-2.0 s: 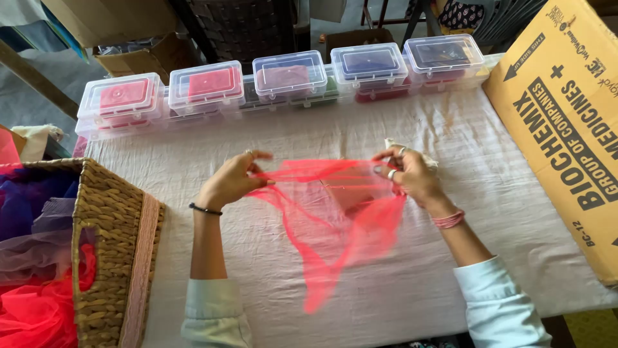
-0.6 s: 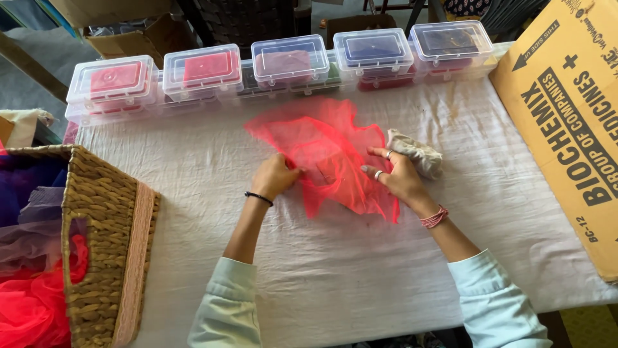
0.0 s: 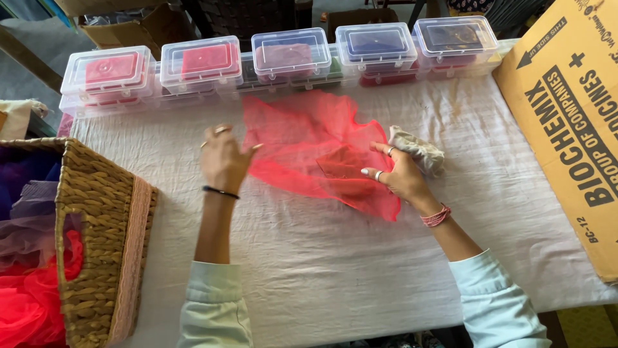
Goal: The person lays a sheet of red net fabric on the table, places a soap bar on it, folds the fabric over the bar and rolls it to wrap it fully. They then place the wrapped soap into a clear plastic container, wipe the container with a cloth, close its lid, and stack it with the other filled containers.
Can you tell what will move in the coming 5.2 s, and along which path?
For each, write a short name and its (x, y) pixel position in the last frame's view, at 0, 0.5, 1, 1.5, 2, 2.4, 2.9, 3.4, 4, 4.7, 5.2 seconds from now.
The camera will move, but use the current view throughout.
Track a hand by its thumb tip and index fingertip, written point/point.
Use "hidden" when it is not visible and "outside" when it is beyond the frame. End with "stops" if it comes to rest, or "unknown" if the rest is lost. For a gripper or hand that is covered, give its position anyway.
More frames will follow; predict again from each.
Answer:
red net fabric sheet: (317, 153) (301, 140) (301, 135) (345, 158) (333, 165) (349, 161) (338, 181) (335, 186) (317, 191) (323, 186) (333, 185)
brown soap bar: (345, 175) (345, 175) (346, 180) (441, 182) (364, 170) (382, 176) (329, 199) (335, 199) (325, 196) stops
left hand: (261, 149)/(236, 139) (345, 152)/(344, 126) (319, 157)/(327, 129) (317, 214)/(323, 176) (335, 210)/(335, 195) (336, 178)/(304, 162) (293, 212)/(285, 220) (319, 200)/(289, 174) (241, 178)/(231, 166) (272, 146)/(258, 137) (270, 141)/(253, 128)
right hand: (365, 172)/(374, 143) (396, 139)/(393, 128) (349, 199)/(359, 163) (456, 219)/(450, 166) (380, 169)/(356, 145) (380, 180)/(385, 153) (338, 215)/(325, 175) (343, 218)/(324, 180) (338, 217)/(320, 180) (342, 143)/(354, 126) (367, 143)/(376, 129)

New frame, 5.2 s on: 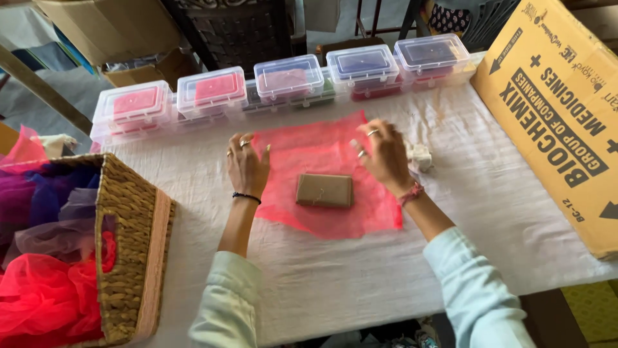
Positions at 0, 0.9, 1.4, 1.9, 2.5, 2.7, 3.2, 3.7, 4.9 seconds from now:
red net fabric sheet: (323, 176) (331, 169) (331, 169) (331, 169) (331, 169) (337, 165) (336, 165) (340, 168) (322, 178)
brown soap bar: (324, 190) (325, 189) (326, 187) (327, 187) (340, 188) (335, 188) (329, 187) stops
left hand: (268, 147)/(252, 136) (314, 209)/(305, 178) (315, 205)/(318, 202) (237, 166)/(231, 166) (339, 224)/(328, 178) (320, 216)/(332, 190) (305, 212)/(304, 180) (303, 221)/(303, 216) (315, 215)/(303, 185)
right hand: (354, 143)/(361, 130) (344, 208)/(336, 169) (341, 208)/(336, 169) (340, 208)/(337, 169) (342, 208)/(337, 170) stops

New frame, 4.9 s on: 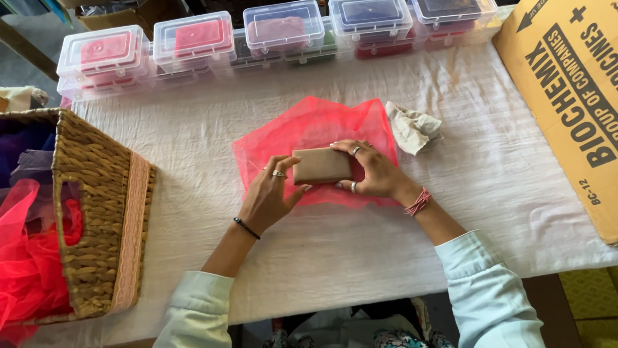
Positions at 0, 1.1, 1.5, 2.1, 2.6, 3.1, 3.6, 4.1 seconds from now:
brown soap bar: (322, 165) (323, 161) (331, 145) (322, 166) (322, 167) (322, 166) (320, 168) (319, 171)
left hand: (308, 191)/(295, 159) (302, 190)/(291, 150) (306, 190)/(293, 141) (302, 195)/(292, 144) (303, 195)/(292, 145) (301, 191)/(292, 147) (300, 191)/(292, 147) (283, 164)/(265, 135)
right hand: (340, 188)/(334, 146) (342, 177)/(340, 139) (351, 162)/(349, 135) (342, 185)/(337, 143) (342, 185)/(337, 143) (343, 185)/(337, 142) (341, 186)/(336, 143) (339, 190)/(336, 145)

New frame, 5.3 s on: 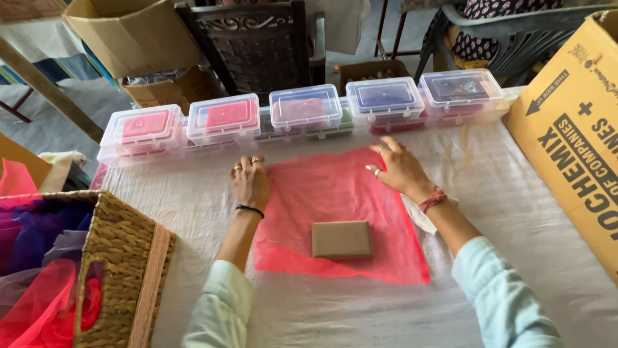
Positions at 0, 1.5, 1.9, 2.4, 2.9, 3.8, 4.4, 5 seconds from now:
red net fabric sheet: (333, 215) (328, 225) (328, 225) (328, 225) (328, 225) (324, 213) (331, 228) (333, 231)
left hand: (265, 169)/(262, 161) (330, 303)/(320, 272) (218, 225)/(211, 238) (235, 229)/(211, 208) (334, 303)/(339, 289) (294, 268)/(296, 266) (288, 271)/(286, 276) (292, 276)/(285, 276)
right hand: (370, 169)/(373, 146) (344, 255)/(343, 203) (355, 278)/(352, 236) (354, 279)/(350, 239) (359, 291)/(354, 254) (394, 257)/(387, 253) (397, 271)/(388, 271) (379, 274)/(383, 270)

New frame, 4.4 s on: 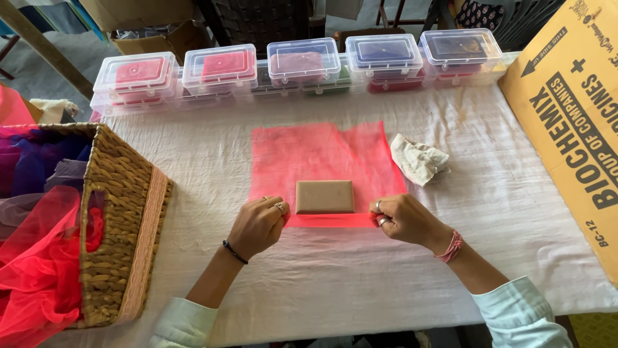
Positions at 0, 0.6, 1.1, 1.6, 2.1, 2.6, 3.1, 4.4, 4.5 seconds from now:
brown soap bar: (324, 196) (324, 196) (324, 196) (324, 196) (324, 196) (324, 196) (324, 196) (332, 209) (329, 207)
left hand: (282, 213)/(281, 217) (287, 218)/(280, 218) (275, 192)/(269, 190) (269, 188)/(261, 186) (334, 242)/(333, 197) (335, 244)/(332, 198) (332, 248)/(333, 199) (330, 243)/(321, 190) (316, 236)/(305, 182)
right hand: (387, 218)/(378, 217) (369, 219)/(373, 216) (378, 185)/(380, 180) (389, 179)/(391, 175) (384, 190)/(390, 182) (447, 184)/(442, 173) (364, 142)/(372, 125) (338, 230)/(329, 193) (338, 231)/(331, 193)

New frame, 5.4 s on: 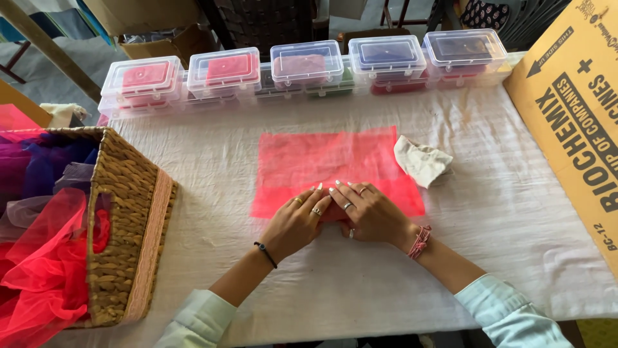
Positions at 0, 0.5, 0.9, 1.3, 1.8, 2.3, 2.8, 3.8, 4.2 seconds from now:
red net fabric sheet: (334, 174) (332, 173) (332, 178) (331, 179) (330, 181) (328, 184) (327, 185) stops
brown soap bar: (331, 205) (331, 202) (333, 207) (334, 205) (332, 198) (330, 193) stops
left hand: (319, 220)/(326, 194) (308, 215)/(316, 187) (310, 224)/(313, 195) (305, 216)/(307, 196) (292, 199)/(291, 199) (285, 193)/(285, 197) (271, 196)/(260, 191) (318, 184)/(315, 161) (298, 167)/(292, 158)
right hand: (344, 224)/(334, 187) (357, 219)/(338, 185) (354, 225)/(342, 195) (369, 219)/(352, 194) (372, 201)/(368, 199) (367, 189)/(370, 196) (385, 187)/(393, 186) (344, 165)/(344, 146) (339, 154)/(344, 149)

